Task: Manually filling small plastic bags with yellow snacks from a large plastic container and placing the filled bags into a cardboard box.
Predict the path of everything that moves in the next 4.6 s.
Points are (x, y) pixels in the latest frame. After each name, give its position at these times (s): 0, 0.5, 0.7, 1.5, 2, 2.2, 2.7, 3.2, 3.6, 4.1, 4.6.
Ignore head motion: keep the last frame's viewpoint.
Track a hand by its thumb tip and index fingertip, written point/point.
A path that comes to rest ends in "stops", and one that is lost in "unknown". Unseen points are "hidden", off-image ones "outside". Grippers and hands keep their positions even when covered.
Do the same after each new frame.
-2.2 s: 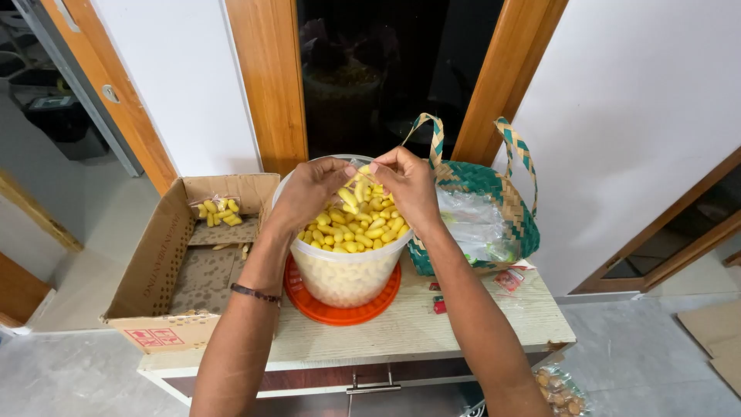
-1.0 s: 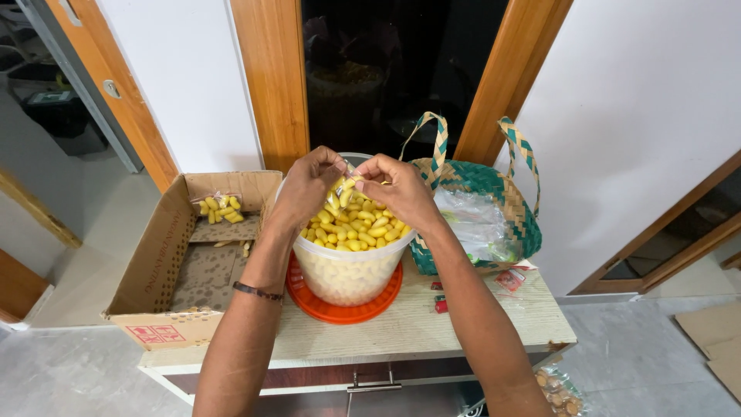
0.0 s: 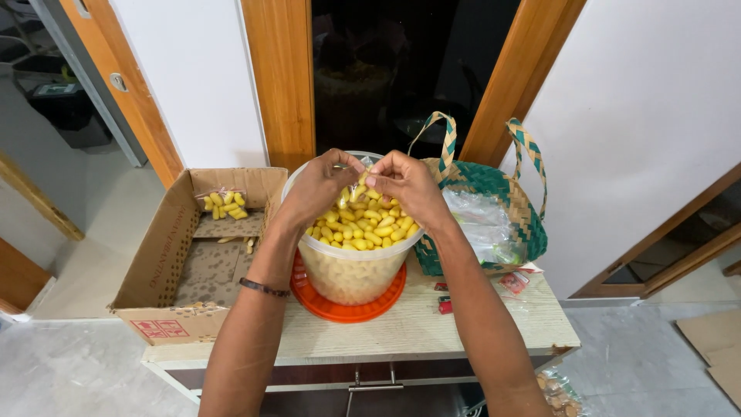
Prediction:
small clear plastic snack bag: (355, 189) (359, 176) (358, 175) (357, 178) (355, 169) (363, 188) (367, 179) (358, 172) (304, 139) (253, 190) (252, 203)
left hand: (359, 174)/(364, 168) (358, 180)/(356, 164) (358, 178)/(357, 162) (360, 177)/(361, 161) (361, 172)/(359, 159) (362, 172)/(361, 165) (359, 174)/(362, 169) (347, 164)/(351, 157) (285, 126)/(290, 121) (240, 178)/(248, 176) (239, 187)/(242, 190)
right hand: (365, 182)/(369, 173) (379, 168)/(368, 163) (376, 173)/(367, 164) (365, 183)/(365, 167) (364, 176)/(366, 161) (366, 173)/(368, 167) (354, 196)/(357, 150) (354, 199)/(354, 159) (356, 204)/(342, 179) (352, 210)/(339, 187) (348, 210)/(336, 187)

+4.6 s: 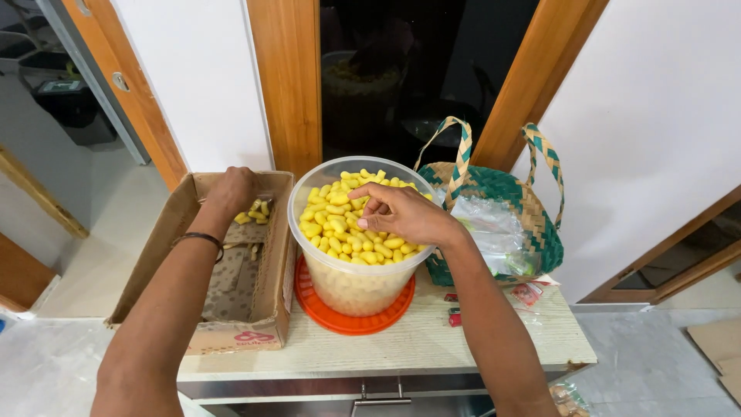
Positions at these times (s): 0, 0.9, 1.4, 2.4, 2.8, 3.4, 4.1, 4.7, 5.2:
small clear plastic snack bag: (259, 207) (273, 214) stops
left hand: (247, 191)/(249, 194) (289, 154)/(303, 145) (388, 280)/(381, 255) (400, 295)/(387, 272) stops
right hand: (361, 222)/(349, 197) (364, 220)/(352, 200) (506, 185)/(500, 174) (471, 206)/(478, 189) (505, 195)/(492, 202) (511, 205)/(499, 206) (526, 218)/(509, 199) (484, 228)/(491, 224) (516, 199)/(510, 203)

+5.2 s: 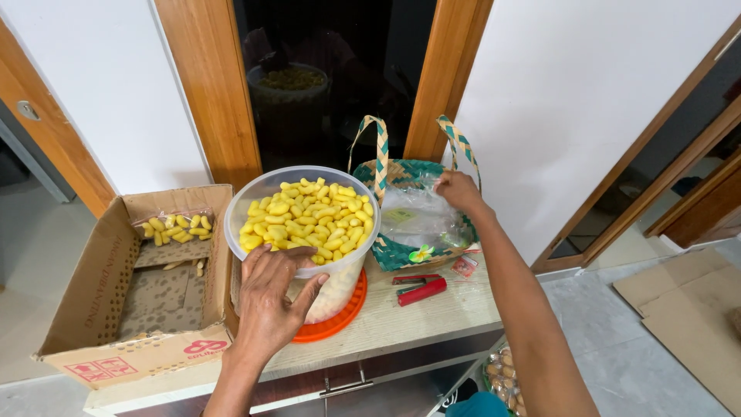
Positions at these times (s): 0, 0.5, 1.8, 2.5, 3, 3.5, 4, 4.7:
small clear plastic snack bag: (428, 191) (405, 181) (326, 181) (324, 195) (323, 200) (507, 210) (432, 190) (311, 188)
left hand: (325, 278)/(308, 265) (335, 242)/(329, 214) (323, 174)/(317, 185) (320, 189)/(327, 189) (320, 191)/(328, 192) (316, 175)/(319, 185) (311, 168)/(315, 182) (306, 190)/(312, 187)
right hand: (439, 187)/(434, 191) (418, 187)/(415, 185) (327, 189)/(323, 182) (327, 194)/(320, 187) (327, 195)/(323, 193) (497, 208)/(502, 206) (456, 192)/(451, 194) (316, 188)/(312, 187)

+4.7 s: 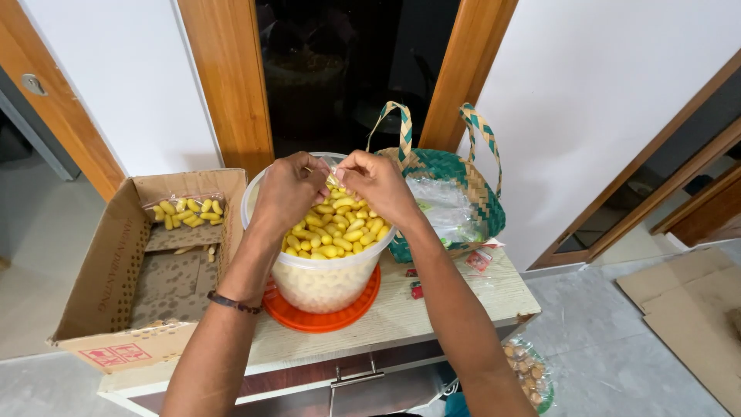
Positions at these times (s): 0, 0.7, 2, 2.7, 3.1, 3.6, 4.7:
left hand: (326, 177)/(331, 174) (337, 179)/(331, 183) (333, 184)/(333, 188) (330, 176)/(330, 137) (340, 185)/(342, 148) (344, 184)/(341, 153) (336, 177)/(327, 141)
right hand: (337, 176)/(332, 174) (335, 181)/(332, 177) (348, 183)/(345, 174) (343, 180)/(335, 172) (341, 176)/(339, 173) (347, 172)/(342, 176) (350, 209)/(340, 205)

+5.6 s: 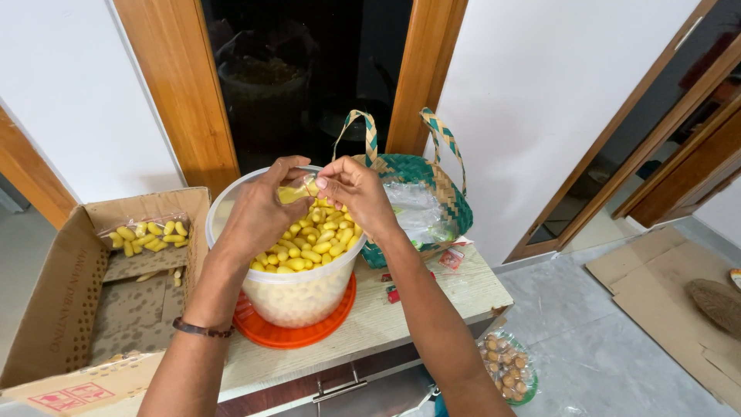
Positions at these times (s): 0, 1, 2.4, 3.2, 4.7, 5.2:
handful of yellow snacks: (310, 186) (302, 184) (305, 187) (295, 195) hidden (321, 162)
left hand: (309, 203)/(308, 161) (313, 208)/(312, 166) (287, 194)/(287, 170) (288, 178)/(294, 174) (305, 191)/(285, 143) (314, 191)/(292, 143)
right hand: (317, 181)/(318, 173) (304, 193)/(298, 195) (327, 176)/(328, 170) (309, 184)/(302, 175) (303, 176)/(300, 178) (326, 161)/(313, 143)

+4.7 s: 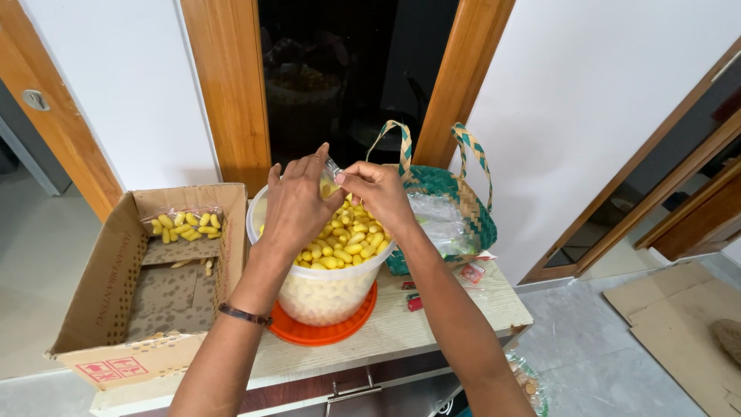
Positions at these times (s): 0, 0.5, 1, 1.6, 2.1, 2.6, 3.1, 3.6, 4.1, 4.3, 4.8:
small clear plastic snack bag: (331, 178) (336, 182) (335, 181) (336, 185) (336, 184) (335, 184) (324, 191) (325, 193) (324, 197) (326, 197) (329, 193)
handful of yellow snacks: hidden (357, 167) (349, 168) (344, 178) (345, 185) (333, 195) (322, 205) (322, 206) (322, 209) (323, 208) hidden
left hand: (339, 194)/(324, 147) (348, 194)/(331, 148) (347, 196)/(333, 147) (342, 202)/(332, 151) (345, 201)/(332, 153) (346, 191)/(337, 161) (327, 180)/(330, 182) (325, 177)/(326, 184) (324, 181)/(325, 187) (324, 184)/(328, 186) (332, 194)/(332, 185)
right hand: (339, 179)/(336, 181) (363, 167)/(351, 149) (351, 167)/(358, 153) (341, 175)/(352, 168) (343, 168)/(337, 166) (345, 179)/(342, 176) (337, 181)/(335, 168) (338, 184)/(336, 169) (338, 194)/(332, 179) (343, 193)/(337, 183) (345, 182)/(335, 177)

